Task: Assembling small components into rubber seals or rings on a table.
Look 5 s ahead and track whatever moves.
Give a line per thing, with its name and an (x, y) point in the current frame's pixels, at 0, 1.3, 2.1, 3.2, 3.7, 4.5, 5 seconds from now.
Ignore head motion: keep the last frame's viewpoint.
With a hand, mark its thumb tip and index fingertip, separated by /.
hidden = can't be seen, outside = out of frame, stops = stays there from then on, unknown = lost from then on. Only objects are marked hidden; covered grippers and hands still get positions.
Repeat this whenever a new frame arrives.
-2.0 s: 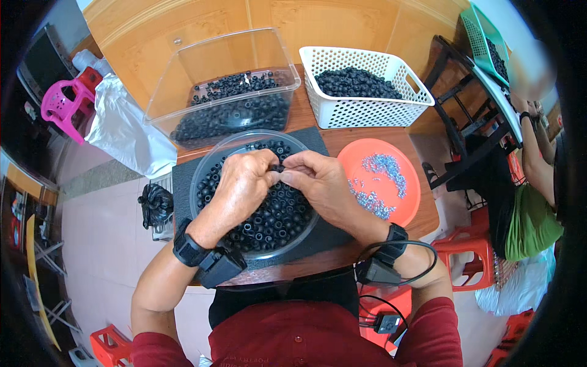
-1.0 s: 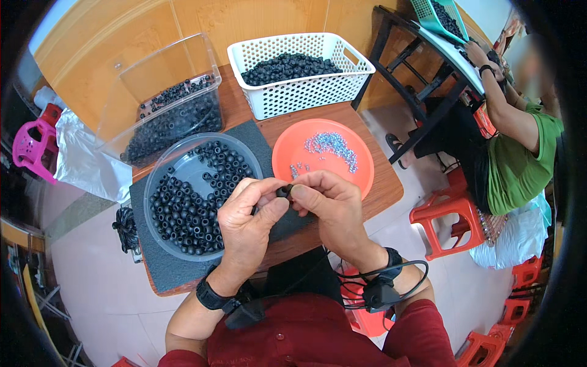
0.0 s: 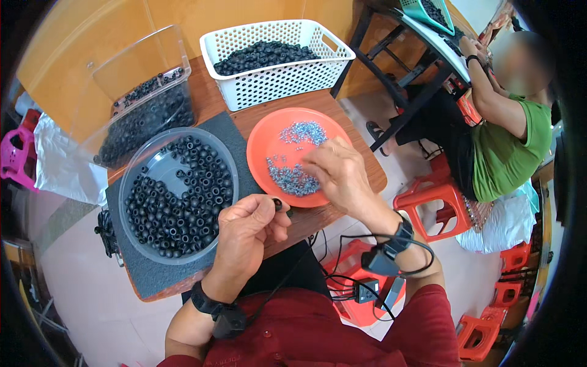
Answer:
black round cap: (277, 205) (282, 212) (281, 211) (290, 212) (294, 218) (293, 221) (288, 216)
left hand: (267, 198)/(282, 206) (279, 212)/(284, 209) (277, 211)/(283, 208) (285, 214)/(290, 204) (291, 219)/(296, 208) (291, 221)/(295, 217) (285, 216)/(290, 213)
right hand: (313, 170)/(315, 163) (307, 153)/(307, 148) (307, 149)/(301, 145) (304, 207)/(303, 199) (302, 217)/(302, 210) (327, 160)/(321, 153) (313, 179)/(310, 174)

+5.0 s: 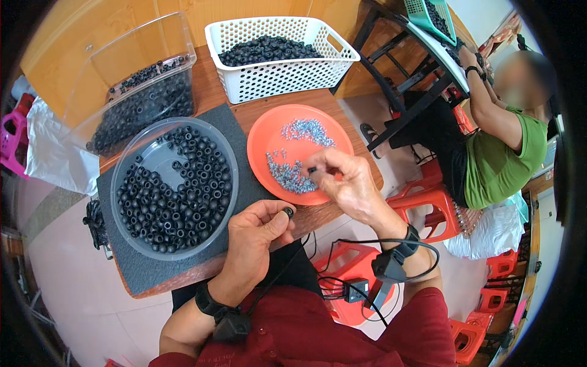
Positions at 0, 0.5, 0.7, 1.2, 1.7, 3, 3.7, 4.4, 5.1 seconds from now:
black round cap: (288, 213) (294, 217) (297, 220) (301, 224) (305, 230) (310, 217) (312, 220) (309, 222) (305, 43)
small black insert: (312, 171) (301, 217) (303, 222) (308, 226) hidden hidden hidden hidden hidden
left hand: (285, 213)/(290, 210) (290, 218)/(294, 209) (294, 224)/(299, 211) (299, 228)/(303, 214) (303, 231)/(307, 222) (305, 217)/(308, 215) (308, 219)/(318, 221) (307, 221)/(319, 225) (162, 172)/(165, 162)
right hand: (314, 177)/(312, 172) (310, 217)/(305, 210) (310, 223)/(307, 215) (320, 226)/(314, 218) (317, 234)/(313, 223) (311, 234)/(314, 208) (317, 229)/(322, 205) (312, 231)/(314, 209) (308, 44)/(309, 36)

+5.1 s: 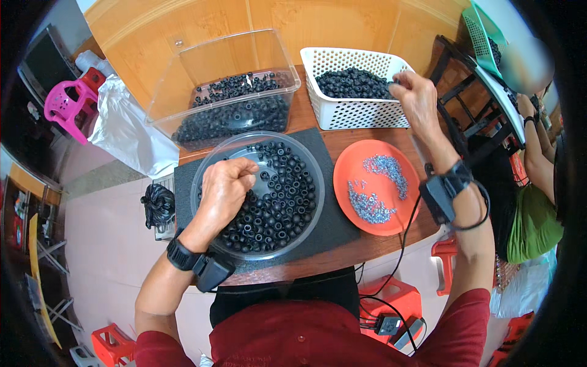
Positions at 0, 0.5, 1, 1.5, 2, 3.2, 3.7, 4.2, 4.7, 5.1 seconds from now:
black round cap: hidden hidden (284, 202) (316, 225) (329, 228) (356, 234) (358, 231) (356, 235) (359, 235) (365, 235)
left hand: (251, 179)/(254, 170) (265, 179)/(264, 170) (286, 211)/(285, 196) (313, 232)/(317, 215) (327, 234)/(330, 222) (352, 232)/(360, 233) (349, 226)/(359, 232) (348, 230)/(358, 235) (353, 232)/(359, 235) (362, 232)/(366, 230)
right hand: (395, 87)/(396, 78) (367, 117)/(369, 104) (313, 210)/(310, 200) (326, 230)/(325, 215) (343, 230)/(344, 219) (371, 250)/(380, 243) (382, 200)/(381, 195) (370, 182)/(368, 178) (375, 184)/(375, 181) (382, 237)/(383, 236)

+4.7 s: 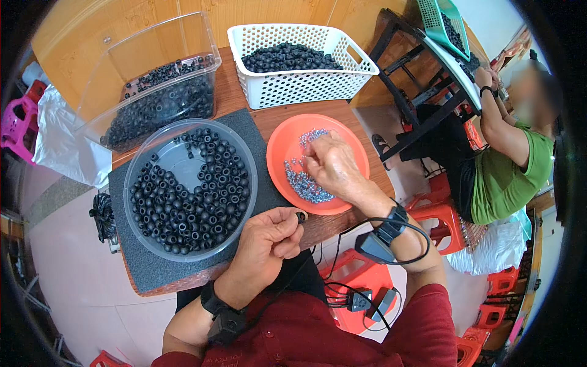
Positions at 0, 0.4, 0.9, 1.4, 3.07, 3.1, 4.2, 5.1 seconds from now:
black round cap: (301, 217) (308, 216) (311, 223) (312, 216) hidden hidden (325, 257) (329, 259)
left hand: (294, 215)/(301, 218) (304, 214)/(308, 211) (308, 221)/(310, 216) (310, 215)/(321, 213) (330, 227)/(330, 222) (328, 228)/(329, 223) (323, 259)/(326, 243) (326, 257)/(330, 246)
right hand: (314, 160)/(313, 157) (327, 216)/(329, 215) (319, 222)/(323, 228) (325, 220)/(330, 221) (343, 239)/(343, 227) (341, 239)/(341, 228) (337, 264)/(343, 256) (336, 263)/(341, 256)

